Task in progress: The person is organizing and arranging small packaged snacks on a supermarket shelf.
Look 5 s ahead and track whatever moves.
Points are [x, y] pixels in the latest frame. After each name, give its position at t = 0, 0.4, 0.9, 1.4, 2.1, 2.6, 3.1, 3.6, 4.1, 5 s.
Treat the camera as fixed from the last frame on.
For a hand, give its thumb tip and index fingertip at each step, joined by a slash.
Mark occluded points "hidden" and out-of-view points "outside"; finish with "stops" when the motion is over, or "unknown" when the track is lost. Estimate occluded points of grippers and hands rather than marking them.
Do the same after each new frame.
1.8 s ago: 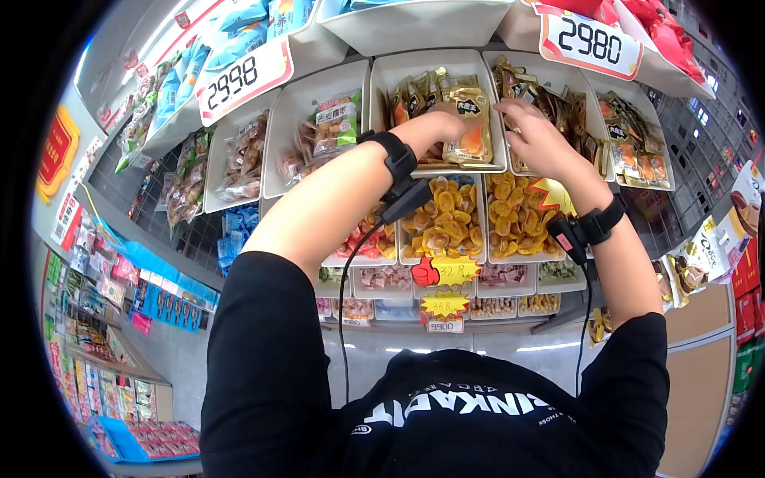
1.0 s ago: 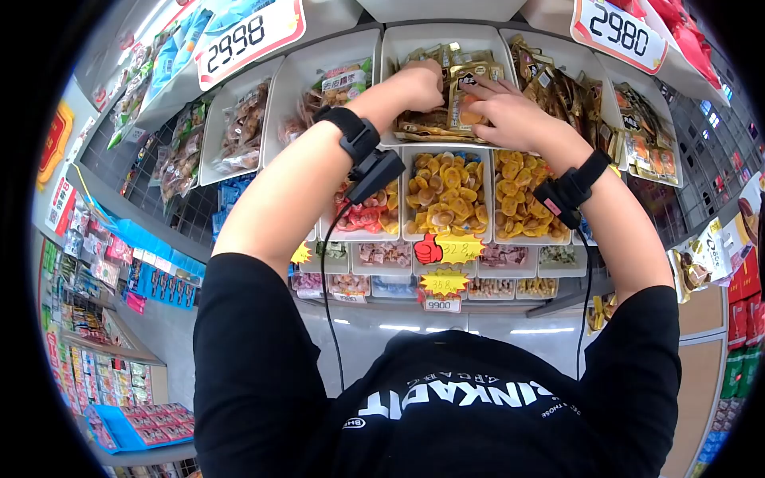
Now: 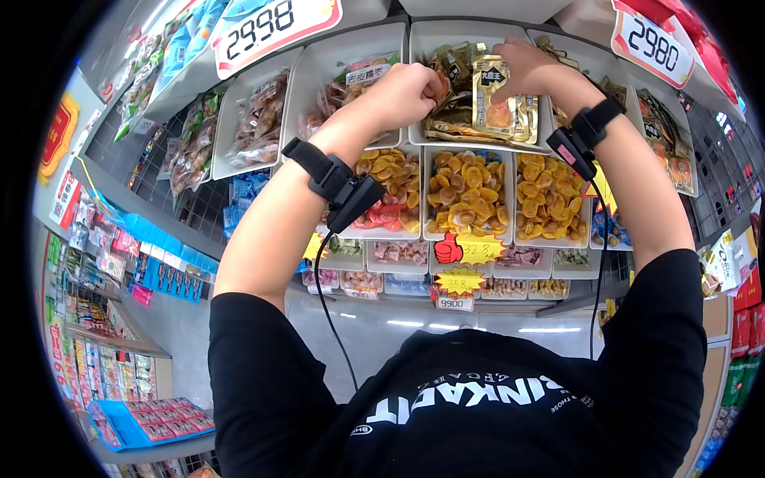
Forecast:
stack of gold snack packets: [504, 99] [508, 95] [505, 76] [478, 90] [451, 103] [461, 108] [454, 115] stops
gold snack packet: hidden [469, 130] [486, 132] [429, 60] [397, 60] [416, 55] [428, 50] [454, 58] [443, 59] [459, 78]
bunch of gold snack packets: hidden hidden hidden hidden hidden hidden [513, 133] [503, 131] [501, 129] [519, 118]
left hand: [431, 98]/[437, 85] [432, 122]/[447, 107] [439, 122]/[449, 114] [379, 61]/[379, 50] [358, 74]/[358, 66] [376, 67]/[377, 60] [391, 61]/[390, 52] [414, 68]/[412, 63] [404, 70]/[404, 63] [426, 82]/[421, 81]
right hand: [501, 97]/[501, 52] [509, 97]/[504, 48] [509, 67]/[504, 27] [481, 72]/[473, 42] [448, 95]/[438, 58] [447, 106]/[456, 64] [517, 119]/[511, 100] [505, 127]/[494, 108] [500, 114]/[496, 107] [570, 109]/[569, 103]

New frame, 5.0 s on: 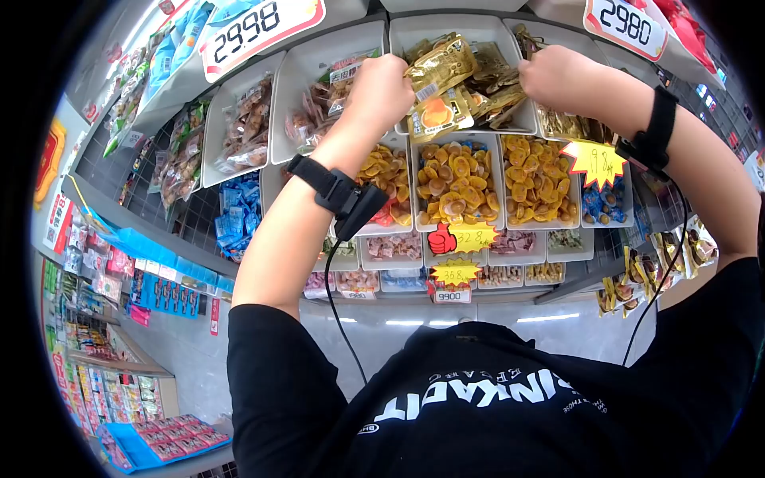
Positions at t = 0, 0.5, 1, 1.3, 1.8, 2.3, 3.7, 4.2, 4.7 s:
gold snack packet: [439, 68] [423, 60] [441, 77] [433, 79] [446, 79] [425, 54] [373, 92] [366, 97] [367, 101]
bunch of gold snack packets: [500, 102] [484, 107] [481, 106] [474, 95] [509, 82] [508, 60] [471, 88] [475, 91] [476, 95]
left hand: [407, 74]/[402, 74] [396, 69]/[398, 68] [421, 92]/[428, 87] [422, 86]/[418, 83] [426, 81]/[424, 81] [409, 62]/[411, 65] [352, 108]/[365, 104] [345, 114]/[357, 110] [343, 119]/[355, 113]
right hand: [549, 89]/[547, 83] [518, 98]/[518, 99] [503, 94]/[501, 95] [518, 89]/[519, 87] [572, 80]/[573, 78] [541, 79]/[548, 91] [462, 84]/[487, 56] [470, 81]/[480, 55] [443, 79]/[453, 53]

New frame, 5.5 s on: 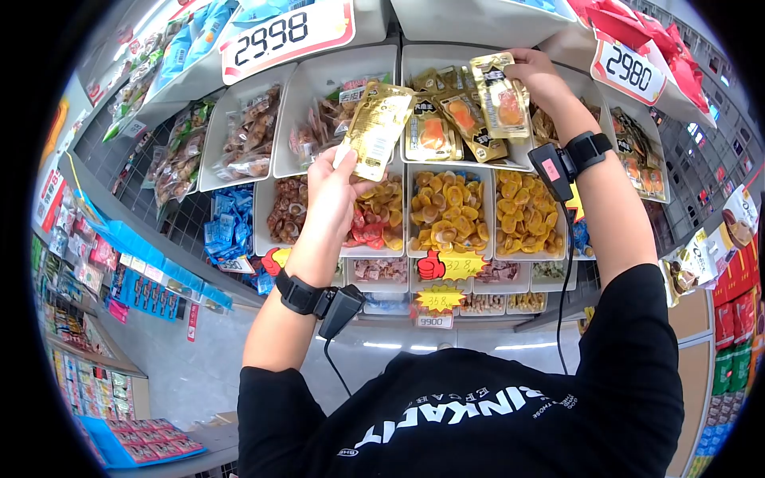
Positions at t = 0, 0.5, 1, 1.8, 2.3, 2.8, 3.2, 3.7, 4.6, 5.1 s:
gold snack packet: [377, 129] [371, 129] [372, 134] [376, 136] [372, 136] [370, 140] [375, 143] [376, 144] [426, 111] [469, 95]
bunch of gold snack packets: [475, 124] [480, 133] [489, 136] [487, 125] [481, 137] [482, 140] [485, 144] [488, 141] [493, 129] [510, 145]
left hand: [354, 146]/[364, 139] [348, 147]/[357, 141] [345, 150]/[356, 143] [351, 151]/[362, 143] [348, 152]/[357, 146] [347, 158]/[358, 152] [352, 159]/[362, 153] [352, 160]/[363, 155] [402, 117]/[411, 116] [466, 109]/[459, 104]
right hand: [503, 68]/[493, 58] [443, 121]/[456, 75] [455, 121]/[454, 87] [467, 88]/[481, 83] [433, 89]/[465, 80] [474, 125]/[461, 92] [471, 133]/[449, 97] [473, 139]/[452, 98] [512, 151]/[516, 110] [481, 95]/[485, 92]

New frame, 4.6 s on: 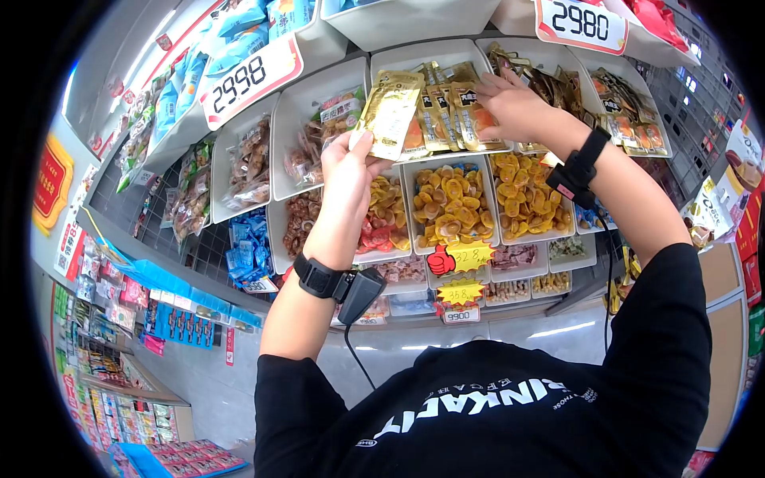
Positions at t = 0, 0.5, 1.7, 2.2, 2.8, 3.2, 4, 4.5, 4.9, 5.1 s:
gold snack packet: [390, 115] [432, 89] [376, 98] [408, 120] stops
bunch of gold snack packets: [464, 117] [483, 128] [465, 125] [467, 119] [468, 112] stops
pair of gold and purple snack packets: hidden hidden hidden hidden [536, 131] [536, 131] [543, 132] [540, 126] [534, 113] [524, 90]
left hand: [366, 126]/[377, 123] [429, 104]/[425, 101] [381, 109]/[371, 117] [410, 121]/[387, 113] [417, 132]/[404, 125] [428, 85]/[421, 79] [545, 143]/[533, 86] [551, 127]/[525, 95] [544, 108]/[525, 89] [529, 91]/[512, 78]
right hand: [488, 134]/[486, 93] [440, 87]/[450, 83] [451, 107]/[445, 84] [488, 115]/[476, 93] [566, 163]/[557, 141] [570, 285]/[568, 282] [552, 355]/[550, 359] [561, 363]/[560, 367] [557, 353]/[555, 355] [559, 351]/[557, 353]

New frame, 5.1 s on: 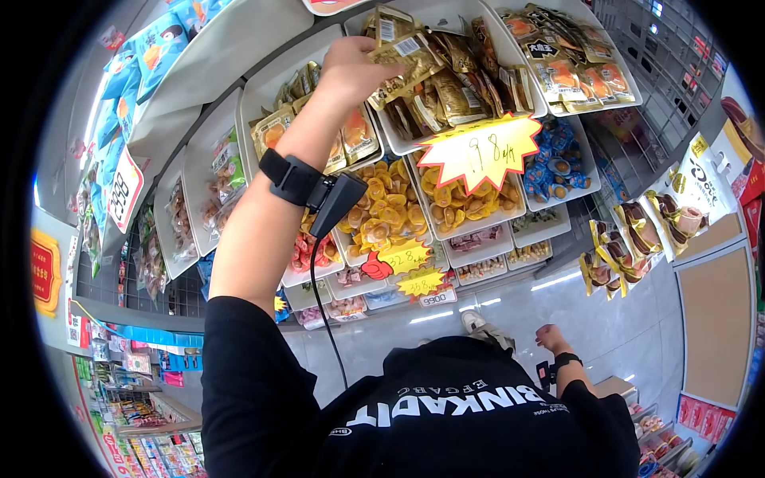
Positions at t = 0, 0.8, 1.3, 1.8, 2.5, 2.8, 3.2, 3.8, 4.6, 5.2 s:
pair of gold and purple snack packets: [404, 66] [379, 181] [406, 206] [423, 81] [432, 93] [438, 96] [443, 103] stops
gold and purple snack packet: hidden hidden hidden hidden hidden hidden hidden hidden [502, 70] [377, 72]
left hand: [403, 67]/[385, 55] [334, 193]/[368, 180] [370, 255]/[404, 249] [394, 285]/[407, 280] [369, 82]/[371, 72] [448, 65]/[428, 35] [478, 78]/[508, 51] [487, 96]/[493, 91] [491, 63]/[488, 57] [336, 46]/[332, 55]
right hand: [538, 331]/[536, 333] [470, 252]/[456, 220] [359, 233]/[363, 202] [399, 74]/[404, 66] [429, 59]/[418, 5] [495, 37]/[484, 15] [541, 82]/[556, 83] [550, 117]/[551, 111] [552, 126]/[553, 117] [498, 88]/[455, 74]

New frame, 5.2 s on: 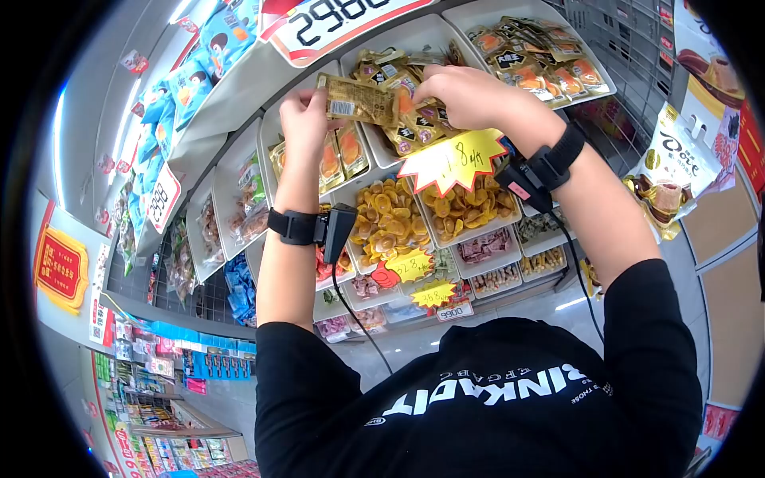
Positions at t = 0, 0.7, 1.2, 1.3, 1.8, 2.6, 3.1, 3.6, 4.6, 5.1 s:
gold and purple snack packet: [357, 102] [443, 81] [451, 67] [456, 67] [483, 75] [484, 81] [506, 86] [513, 89] [484, 81] [415, 106]
gold and purple snack packet: hidden [402, 96] [411, 110] [413, 111] [413, 111] [394, 106] [425, 113] [428, 117] [400, 76] [389, 115]
left hand: [321, 85]/[321, 91] [425, 128]/[425, 119] [382, 100]/[373, 80] [403, 100]/[381, 63] [405, 114]/[390, 63] [369, 104]/[375, 84] [408, 105]/[427, 84] [396, 130]/[431, 100] [405, 101]/[379, 67] [395, 93]/[405, 82]
right hand: [456, 101]/[418, 95] [446, 49]/[444, 38] [455, 32]/[456, 26] [459, 30]/[462, 23] [499, 45]/[502, 41] [509, 52]/[512, 46] [540, 68]/[544, 61] [545, 77]/[550, 70] [521, 54]/[523, 50] [410, 69]/[409, 57]

